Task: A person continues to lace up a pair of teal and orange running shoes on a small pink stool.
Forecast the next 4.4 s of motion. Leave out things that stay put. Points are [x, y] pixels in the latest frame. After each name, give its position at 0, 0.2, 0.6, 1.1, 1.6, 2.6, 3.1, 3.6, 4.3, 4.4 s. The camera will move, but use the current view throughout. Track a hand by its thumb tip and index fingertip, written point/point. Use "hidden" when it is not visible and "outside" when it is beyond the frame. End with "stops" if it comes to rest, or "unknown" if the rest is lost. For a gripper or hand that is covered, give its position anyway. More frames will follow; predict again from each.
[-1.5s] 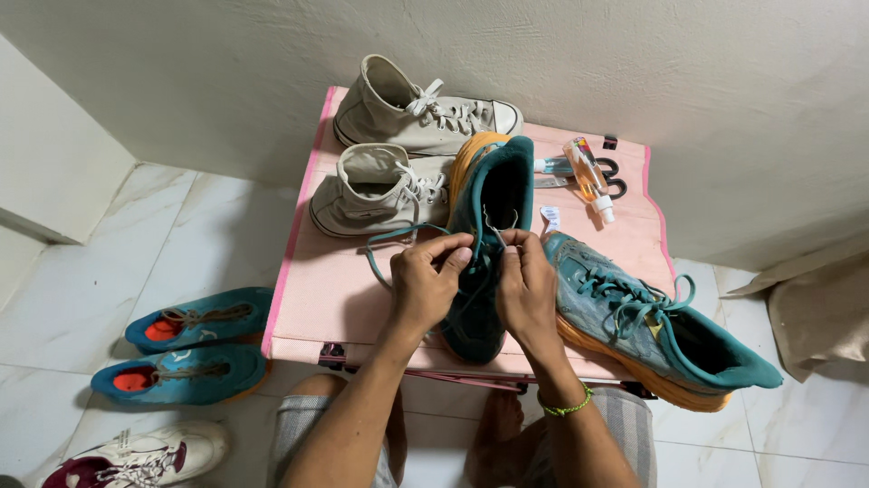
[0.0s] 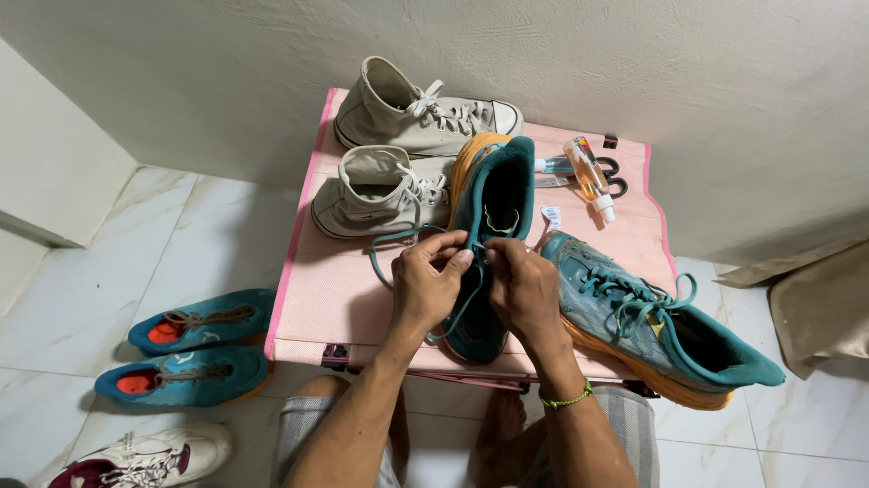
left hand: [466, 252]/[467, 235] [467, 252]/[468, 233] [467, 252]/[468, 235] [471, 256]/[470, 232] [469, 252]/[468, 225] [488, 248]/[479, 229] [489, 249]/[474, 236] [477, 252]/[472, 232] stops

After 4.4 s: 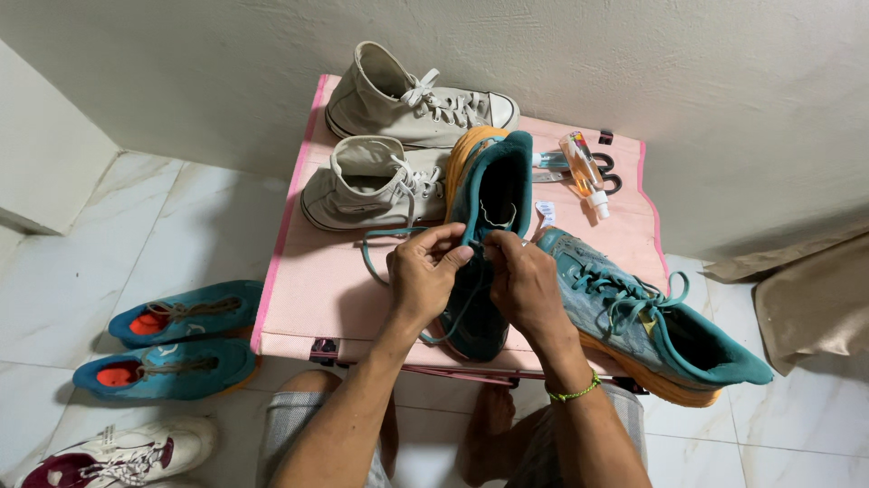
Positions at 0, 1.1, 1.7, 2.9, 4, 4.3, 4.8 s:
left hand: [469, 245]/[462, 223] [472, 247]/[462, 224] [472, 247]/[464, 225] [473, 237]/[477, 235] [473, 241]/[465, 239] [474, 243]/[476, 236] [472, 242]/[475, 234]
right hand: [490, 248]/[487, 243] [486, 248]/[480, 246] [484, 247]/[481, 245] [492, 246]/[484, 250] [511, 251]/[504, 252] [506, 265]/[497, 264] [503, 244]/[495, 242]

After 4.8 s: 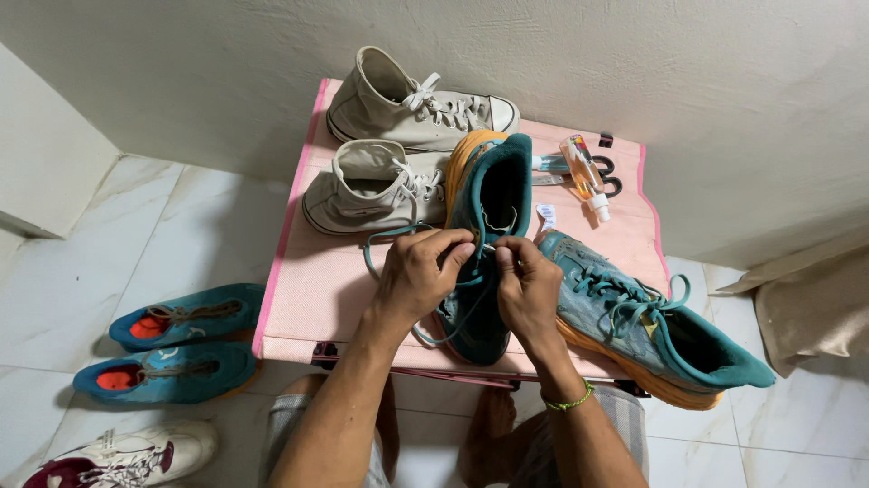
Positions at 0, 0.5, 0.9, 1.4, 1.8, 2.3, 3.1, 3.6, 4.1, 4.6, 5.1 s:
left hand: [472, 244]/[475, 236] [468, 238]/[473, 237] [464, 235]/[471, 233] [475, 237]/[477, 234] [481, 236]/[484, 239] [477, 232]/[480, 229] [480, 242]/[483, 234] [478, 243]/[482, 235] [475, 241]/[480, 228] [476, 240]/[481, 229] [478, 251]/[499, 237]
right hand: [503, 246]/[495, 244] [495, 242]/[484, 243] [494, 244]/[486, 244] [487, 242]/[483, 252] [496, 247]/[486, 257] [495, 249]/[489, 244] [504, 255]/[482, 247] [505, 263]/[480, 252] [498, 260]/[482, 245] stops

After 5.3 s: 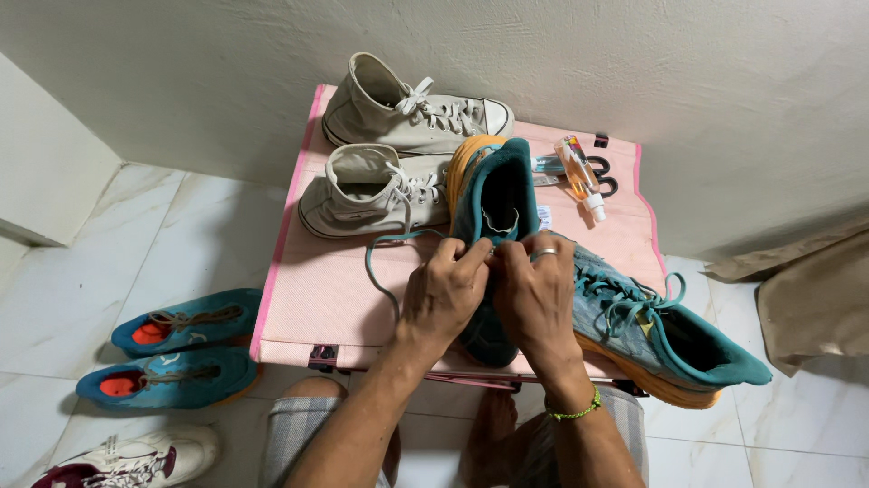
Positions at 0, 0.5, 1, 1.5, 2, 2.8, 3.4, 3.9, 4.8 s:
teal shoelace: [490, 251] [491, 254] [474, 273] [486, 273] [489, 280] [475, 261] [482, 259] [468, 247] [469, 245]
left hand: [472, 259]/[490, 246] [466, 254]/[486, 239] [468, 247]/[468, 229] [478, 245]/[475, 239] [482, 249]/[489, 243] [466, 245]/[466, 247] [485, 248]/[476, 224] [456, 243]/[454, 242] [454, 231]/[457, 242]
right hand: [498, 255]/[504, 257] [516, 250]/[498, 239] [485, 291]/[486, 289] [497, 312]/[494, 311] [507, 322]/[505, 315] [484, 255]/[487, 242] [497, 255]/[490, 241] [488, 246]/[487, 239] [489, 242]/[489, 237]

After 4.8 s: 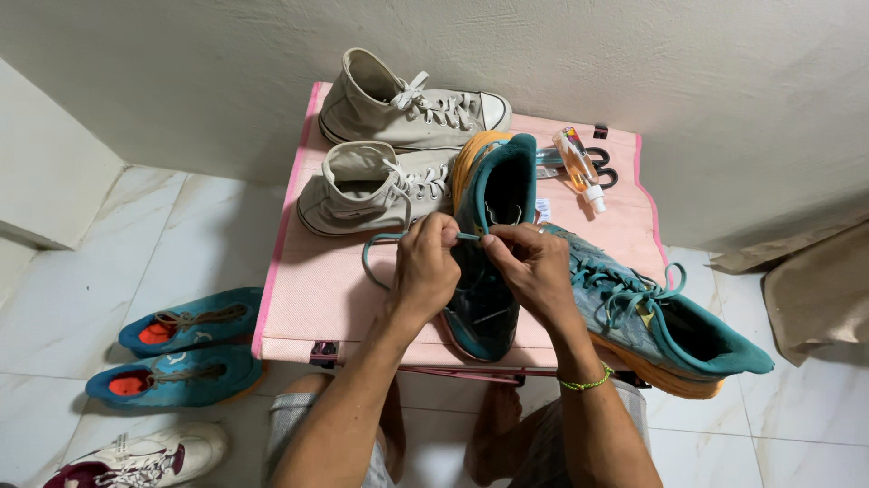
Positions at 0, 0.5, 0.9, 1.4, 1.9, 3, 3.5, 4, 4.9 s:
left hand: [450, 226]/[454, 236] [453, 234]/[469, 229] [448, 238]/[456, 231] [434, 226]/[429, 235] [468, 241]/[462, 247] [469, 230]/[459, 236] [475, 241]/[466, 245] [479, 240]/[469, 244] [478, 244]/[471, 239]
right hand: [486, 236]/[486, 231] [481, 266]/[481, 234] [478, 250]/[485, 229] [490, 243]/[488, 225] [497, 237]/[487, 224] [508, 253]/[497, 229] [499, 247]/[495, 240] [515, 232]/[501, 222] [489, 248]/[491, 242]

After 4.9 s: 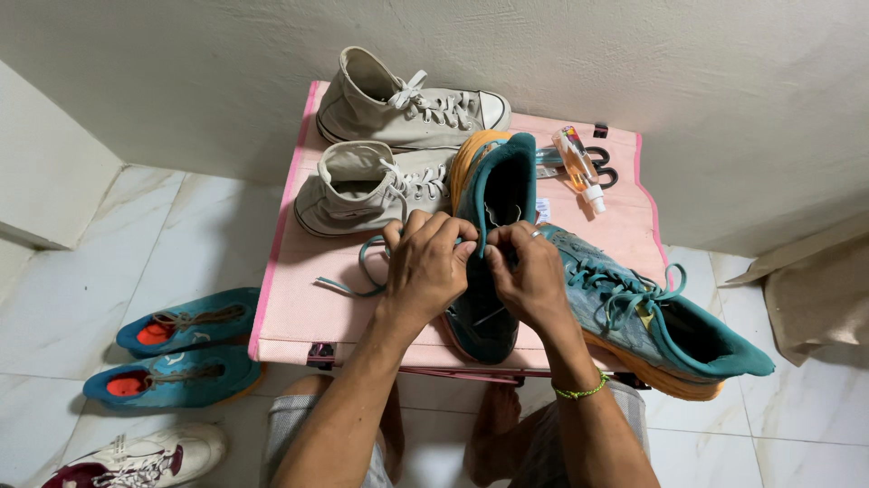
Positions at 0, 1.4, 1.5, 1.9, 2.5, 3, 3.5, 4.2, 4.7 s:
teal shoelace: [470, 244] [471, 241] [473, 241] [466, 239] [467, 235] [463, 233] [466, 237] [462, 231] [455, 217]
left hand: [477, 244]/[470, 239] [473, 241]/[464, 233] [470, 234]/[458, 233] [458, 235]/[453, 232] [462, 233]/[455, 220] [473, 237]/[458, 202] [475, 232]/[488, 212] [456, 216]/[448, 210] [449, 218]/[438, 190]
right hand: [488, 249]/[490, 243] [529, 241]/[509, 217] [534, 243]/[512, 218] [508, 243]/[503, 227] [496, 252]/[491, 243] [492, 253]/[491, 231] [460, 273]/[463, 265] [463, 284]/[458, 272] [464, 319]/[463, 318]

